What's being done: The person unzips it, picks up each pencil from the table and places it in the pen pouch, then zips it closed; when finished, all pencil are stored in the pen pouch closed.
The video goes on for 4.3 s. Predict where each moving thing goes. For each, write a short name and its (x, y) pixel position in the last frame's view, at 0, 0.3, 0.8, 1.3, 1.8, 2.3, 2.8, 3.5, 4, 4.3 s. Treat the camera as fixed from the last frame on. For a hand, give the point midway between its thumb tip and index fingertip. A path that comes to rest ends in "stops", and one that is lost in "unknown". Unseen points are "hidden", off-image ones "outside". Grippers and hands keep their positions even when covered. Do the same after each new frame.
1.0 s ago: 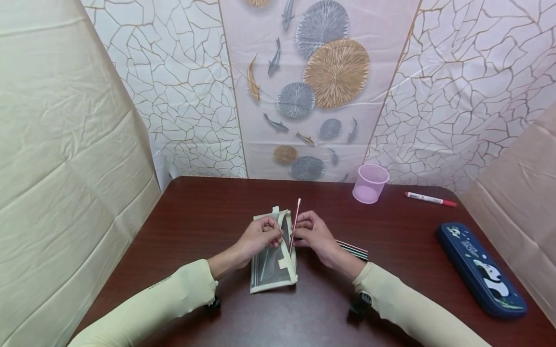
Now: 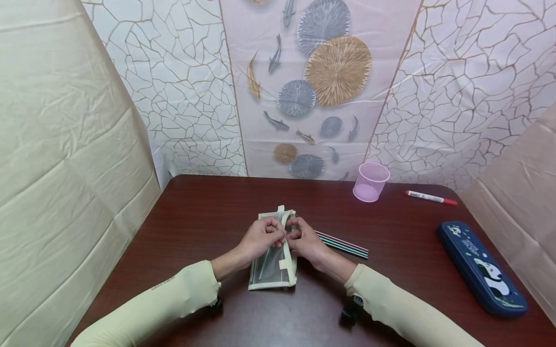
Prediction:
red striped pencil: (336, 240) (336, 240) (336, 240) (336, 240) (336, 240) (336, 240) (334, 239) (328, 223) (299, 222) (294, 224)
right hand: (291, 233) (289, 232) (298, 231) (324, 220) (337, 226) (336, 235) (337, 232) (328, 216) (308, 208) (303, 219)

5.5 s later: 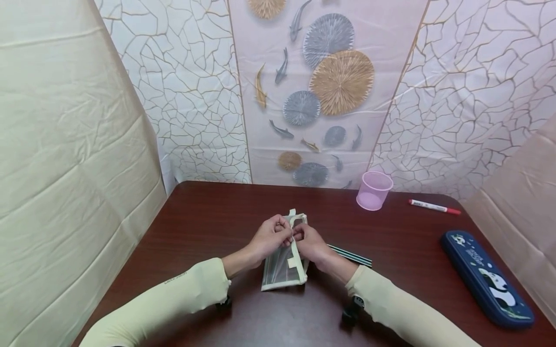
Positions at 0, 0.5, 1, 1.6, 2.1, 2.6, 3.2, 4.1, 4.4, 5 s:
mesh pen pouch with cream trim: (284, 255) (283, 256) (282, 256) (280, 255) (275, 255) stops
black striped pencil: (345, 252) (345, 252) (345, 252) (345, 252) (345, 252) (340, 248) (336, 248) (336, 243) (336, 240) (309, 227)
right hand: (295, 239) (306, 233) (336, 223) (341, 242) (341, 243) (340, 241) (337, 241) (335, 240) (334, 236) (315, 214)

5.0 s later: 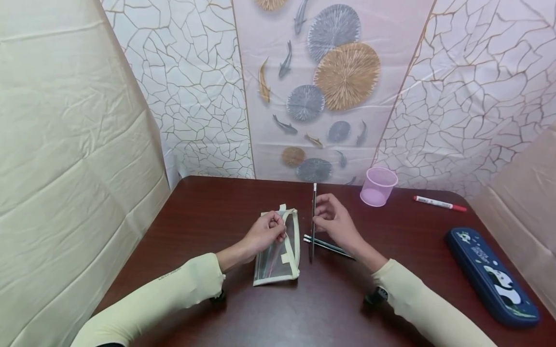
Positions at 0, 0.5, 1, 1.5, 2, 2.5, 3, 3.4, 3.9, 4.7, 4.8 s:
black striped pencil: (313, 224) (300, 227) (295, 231) hidden hidden hidden hidden hidden hidden hidden hidden
teal striped pencil: (334, 247) (334, 247) (334, 247) (334, 247) (334, 247) (334, 247) (334, 247) (345, 252) (347, 253) (338, 221) (329, 222)
right hand: (318, 211) (306, 223) (301, 231) (297, 234) (306, 228) (333, 222) (345, 241) (346, 246) (346, 245) (331, 216) (324, 217)

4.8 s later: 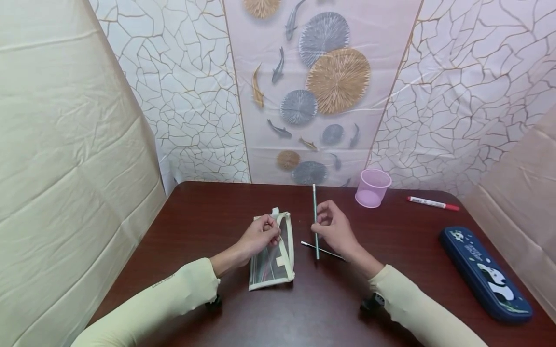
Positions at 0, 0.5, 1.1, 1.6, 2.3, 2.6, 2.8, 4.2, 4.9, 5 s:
teal striped pencil: (315, 222) (293, 224) (287, 231) (287, 232) hidden hidden hidden hidden hidden hidden
black striped pencil: (333, 254) (333, 254) (333, 254) (333, 254) (333, 254) (333, 254) (333, 254) (328, 245) (304, 226) (301, 226)
right hand: (319, 219) (298, 227) (292, 238) (293, 237) (301, 236) (318, 235) (326, 239) (325, 235) (307, 214) (305, 216)

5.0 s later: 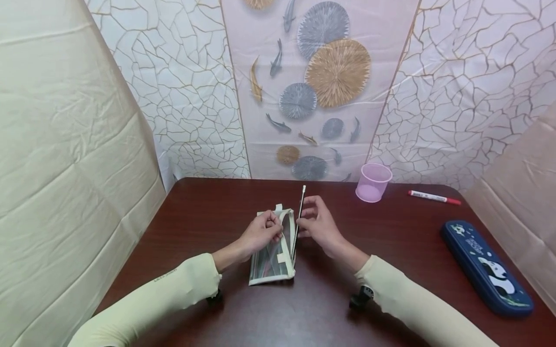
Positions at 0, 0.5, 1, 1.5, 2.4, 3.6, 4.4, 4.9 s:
mesh pen pouch with cream trim: (273, 249) (273, 248) (273, 248) (273, 248) (273, 248) (279, 244) (282, 241) (292, 240)
black striped pencil: (298, 224) (289, 227) (290, 228) (287, 229) hidden hidden hidden hidden
left hand: (287, 226) (287, 224) (288, 225) (287, 225) (287, 225) (306, 254) (293, 269) (293, 267)
right hand: (305, 212) (295, 226) (295, 230) (295, 231) (302, 243) (307, 269) (306, 269) (320, 247)

